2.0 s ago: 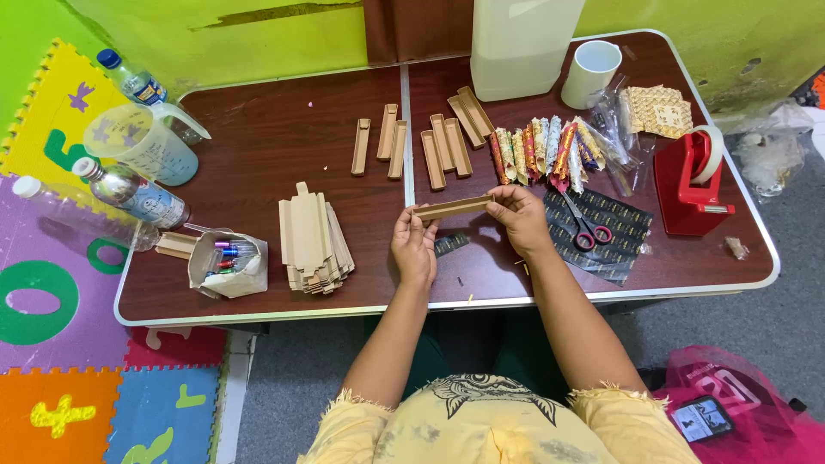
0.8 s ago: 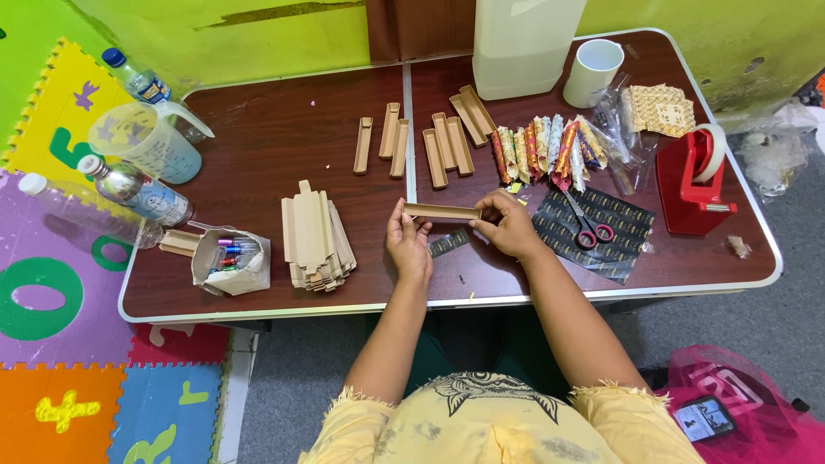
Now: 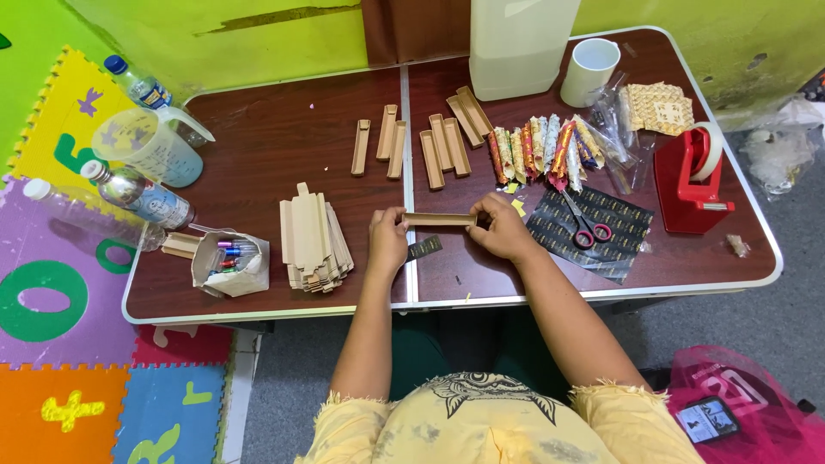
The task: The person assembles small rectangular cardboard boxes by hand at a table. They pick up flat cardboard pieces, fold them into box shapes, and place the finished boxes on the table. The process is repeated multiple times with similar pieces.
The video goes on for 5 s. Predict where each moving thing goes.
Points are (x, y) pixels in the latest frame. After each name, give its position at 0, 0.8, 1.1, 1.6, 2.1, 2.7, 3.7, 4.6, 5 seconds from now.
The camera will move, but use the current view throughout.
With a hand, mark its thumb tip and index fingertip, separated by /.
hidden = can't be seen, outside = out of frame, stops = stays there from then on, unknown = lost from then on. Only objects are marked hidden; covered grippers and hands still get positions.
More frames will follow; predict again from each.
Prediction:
left hand: (406, 223)/(405, 212) (410, 226)/(409, 219) (411, 225)/(410, 219) (411, 228)/(410, 216) (416, 228)/(416, 220) (413, 223)/(412, 215) (411, 222)/(399, 206) (405, 220)/(391, 205) (399, 218)/(382, 196)
right hand: (471, 227)/(472, 213) (470, 230)/(471, 213) (471, 228)/(468, 207) (473, 224)/(468, 200) (471, 225)/(465, 199) (467, 222)/(466, 205) (473, 212)/(471, 195) (471, 215)/(471, 196) (467, 219)/(468, 203)

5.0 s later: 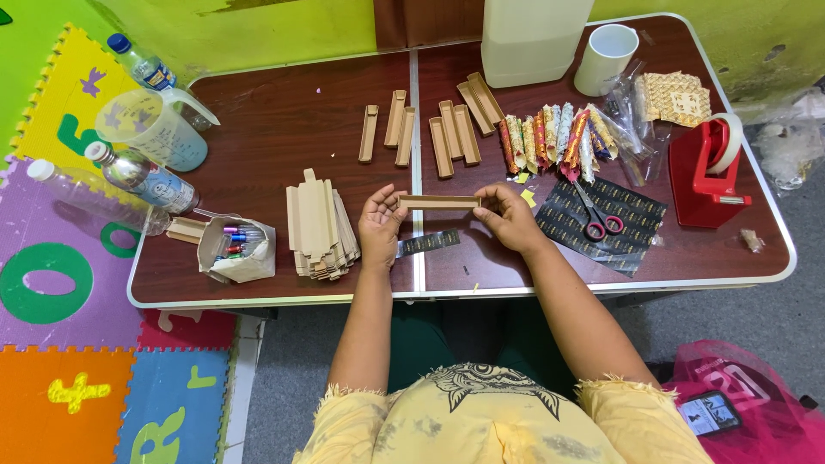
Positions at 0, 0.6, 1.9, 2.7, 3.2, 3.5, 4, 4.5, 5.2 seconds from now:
narrow brown cardboard tray: (440, 201) (440, 200) (448, 188) (446, 186) (446, 191) (447, 190) (455, 189) (457, 186) (469, 182)
left hand: (405, 208)/(388, 185) (405, 207)/(391, 185) (471, 195)/(480, 186) (469, 200)/(479, 197) (468, 202)/(479, 195) (468, 204)/(475, 187) (413, 183)/(410, 164) (408, 182)/(416, 170) (439, 192)/(430, 174)
right hand: (475, 211)/(476, 194) (474, 213)/(478, 187) (482, 201)/(485, 185) (476, 213)/(484, 187) (473, 214)/(481, 194) (476, 212)/(483, 192) (487, 200)/(496, 183) (492, 196)/(500, 180) (508, 182)/(513, 170)

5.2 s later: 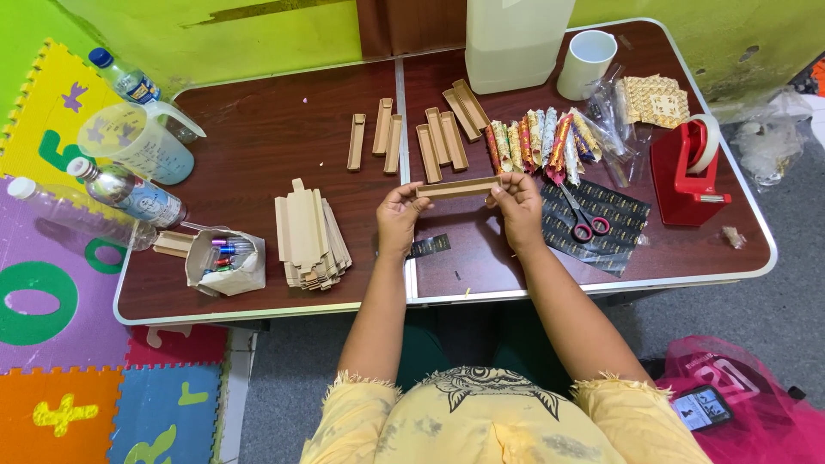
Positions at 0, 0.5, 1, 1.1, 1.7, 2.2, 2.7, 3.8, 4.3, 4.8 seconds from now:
narrow brown cardboard tray: (458, 188) (393, 169) (407, 166) stops
foldable brown cardboard box piece: (302, 226) (302, 226) (302, 226) (302, 226) (298, 219) (288, 219) (284, 210) (460, 184) (460, 188) (456, 196)
left hand: (428, 198)/(419, 182) (391, 185)/(372, 182) (414, 196)/(396, 192) (418, 194)/(395, 188) (336, 229)/(318, 222) (295, 229)/(278, 214) (295, 220)/(284, 219) (469, 195)/(461, 189) (446, 194)/(454, 186) (454, 199)/(457, 194)
right hand: (496, 187)/(500, 175) (477, 198)/(490, 176) (467, 206)/(475, 184) (466, 205)/(475, 183) (464, 207)/(470, 188) (467, 204)/(470, 189) (469, 204)/(471, 190) (464, 211)/(467, 179) (471, 201)/(465, 181) (463, 207)/(458, 193)

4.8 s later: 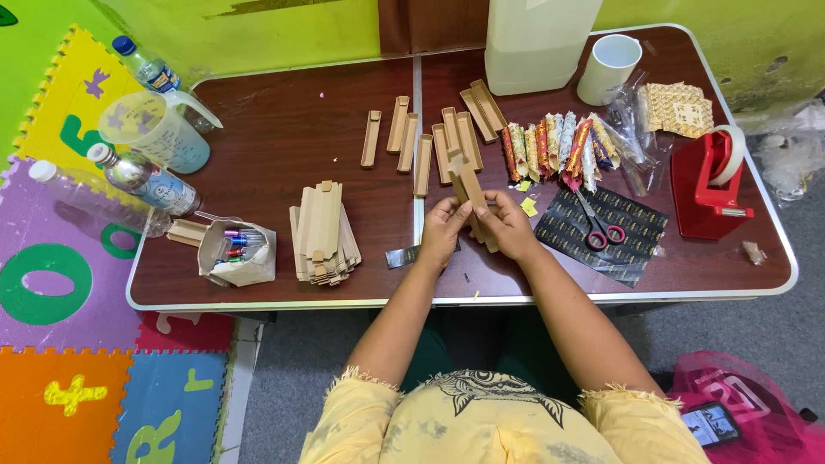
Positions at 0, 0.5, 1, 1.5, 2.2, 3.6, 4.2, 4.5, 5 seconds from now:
foldable brown cardboard box piece: (472, 200) (468, 203) (467, 205) (461, 203) (451, 211) (450, 210) stops
left hand: (469, 202)/(471, 198) (470, 204)/(469, 207) (470, 207)/(464, 210) (468, 202)/(461, 208) (447, 193)/(449, 204) (446, 199)/(452, 201) (445, 204)/(445, 197) (439, 203)/(442, 191) (433, 201)/(443, 191)
right hand: (478, 211)/(473, 196) (475, 208)/(474, 199) (477, 207)/(476, 203) (473, 212)/(473, 203) (466, 220)/(464, 210) (463, 220)/(461, 206) (462, 224)/(455, 210) (456, 235)/(453, 212) (457, 235)/(454, 214)

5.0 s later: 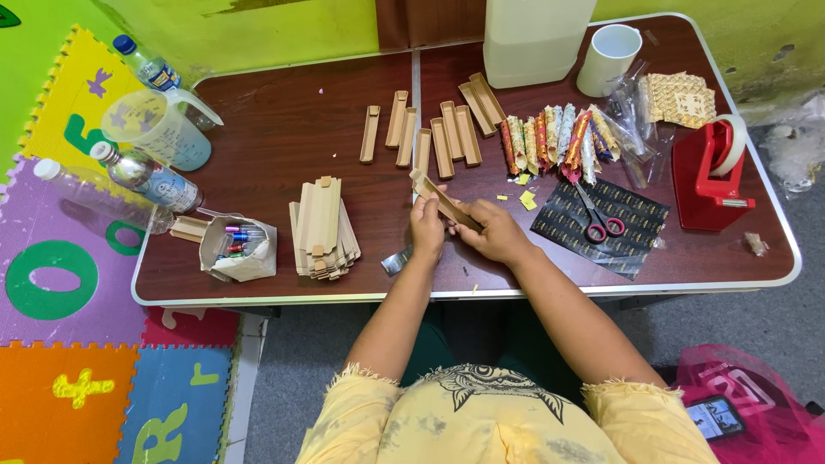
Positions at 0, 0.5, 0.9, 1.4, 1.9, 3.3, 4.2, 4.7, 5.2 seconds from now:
foldable brown cardboard box piece: (445, 204) (451, 193) (452, 196) (434, 191) stops
left hand: (433, 196)/(443, 185) (449, 193)/(454, 180) (448, 192)/(451, 184) (415, 187)/(417, 184) (422, 187)/(426, 177) (426, 188)/(423, 181) (435, 194)/(421, 182) (429, 192)/(418, 180) (434, 187)/(433, 183)
right hand: (457, 229)/(454, 208) (467, 213)/(460, 197) (464, 216)/(459, 199) (470, 213)/(480, 197) (480, 210)/(488, 201) (479, 202)/(485, 199) (481, 202)/(479, 198) (479, 205)/(485, 188) (467, 213)/(480, 199)

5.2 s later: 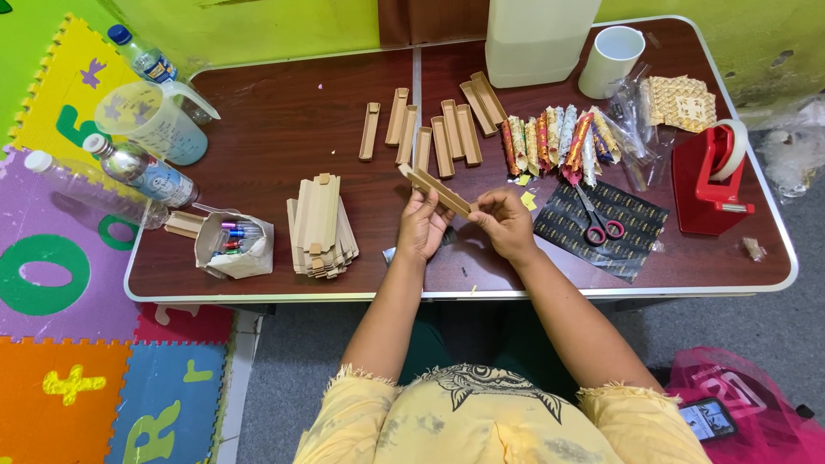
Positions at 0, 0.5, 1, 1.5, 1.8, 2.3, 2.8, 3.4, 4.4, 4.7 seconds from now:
foldable brown cardboard box piece: (438, 191) (440, 193) (438, 193) (467, 208) (474, 216) (473, 228) stops
left hand: (434, 187)/(434, 183) (437, 189)/(441, 187) (434, 190)/(438, 185) (462, 205)/(462, 175) (470, 216)/(472, 184) (475, 220)/(483, 192) (472, 219)/(480, 192) (471, 216)/(477, 187) (472, 215)/(479, 190) (476, 220)/(481, 195)
right hand: (468, 214)/(481, 201) (462, 218)/(463, 213) (451, 239)/(460, 231) (468, 215)/(486, 172) (479, 207)/(488, 178) (494, 195)/(496, 173) (492, 193)/(492, 186) stops

